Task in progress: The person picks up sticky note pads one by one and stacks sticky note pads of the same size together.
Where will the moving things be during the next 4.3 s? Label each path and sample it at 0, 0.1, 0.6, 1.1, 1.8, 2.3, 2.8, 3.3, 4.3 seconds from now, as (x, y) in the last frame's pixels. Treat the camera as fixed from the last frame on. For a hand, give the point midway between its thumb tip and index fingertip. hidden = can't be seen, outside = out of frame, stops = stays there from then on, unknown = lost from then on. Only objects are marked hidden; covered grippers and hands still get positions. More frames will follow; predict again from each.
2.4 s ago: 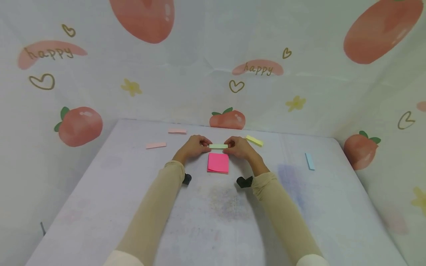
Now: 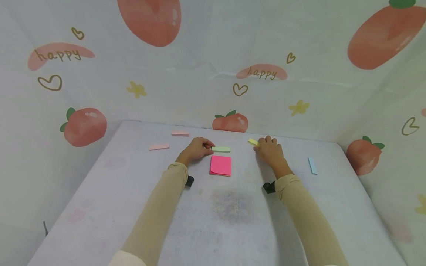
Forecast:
narrow yellow sticky note pad: (255, 143) (255, 143) (255, 143) (254, 144) (246, 143) (238, 143) (229, 145) (225, 144) (219, 144)
right hand: (257, 145) (257, 145) (258, 147) (256, 147) (249, 146) (240, 146) (231, 147) (226, 146) (221, 146)

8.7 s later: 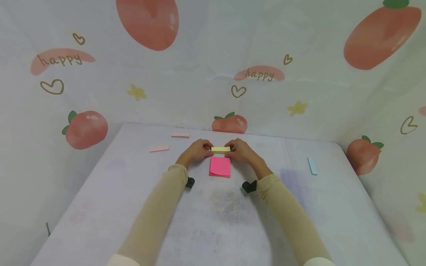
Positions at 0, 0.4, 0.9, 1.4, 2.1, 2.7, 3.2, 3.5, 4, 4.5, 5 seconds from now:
right hand: (223, 152) (226, 146) (228, 141) (234, 141) (252, 142) (267, 144) (280, 148) (288, 150) (299, 155) (306, 159) (312, 164)

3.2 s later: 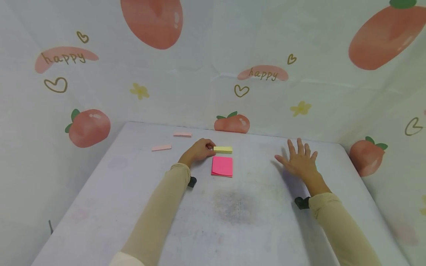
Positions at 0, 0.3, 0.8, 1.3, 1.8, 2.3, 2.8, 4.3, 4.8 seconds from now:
narrow light blue sticky note pad: hidden hidden hidden hidden (313, 164) (308, 164) (304, 164) (291, 160) (284, 155)
right hand: (282, 148) (290, 150) (301, 155) (309, 159) (314, 165) (314, 168) (306, 168) (291, 160) (286, 156)

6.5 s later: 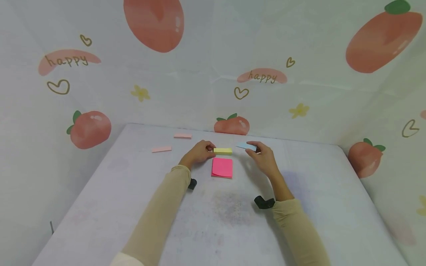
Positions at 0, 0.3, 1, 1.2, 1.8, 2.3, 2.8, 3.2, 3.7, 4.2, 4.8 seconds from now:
narrow light blue sticky note pad: (247, 146) (240, 146) (229, 144) (226, 144) (223, 144) (223, 145) (223, 145) (222, 146) (223, 146) (225, 144) (227, 144)
left hand: (213, 153) (214, 153) (214, 153) (214, 153) (213, 153) (212, 153) (211, 148) (216, 146) (218, 149) (220, 146) (221, 148)
right hand: (245, 147) (239, 146) (228, 144) (225, 144) (223, 144) (224, 145) (224, 145) (222, 147) (222, 146) (224, 145) (225, 144)

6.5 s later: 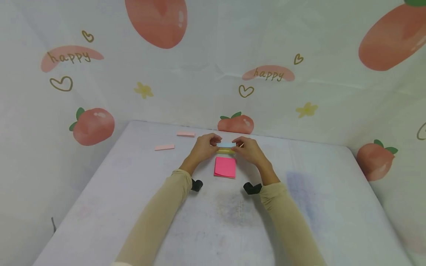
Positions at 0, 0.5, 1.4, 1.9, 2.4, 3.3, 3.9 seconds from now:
left hand: (218, 144) (218, 146) (217, 149) (218, 148) (211, 136) (192, 131) (183, 133)

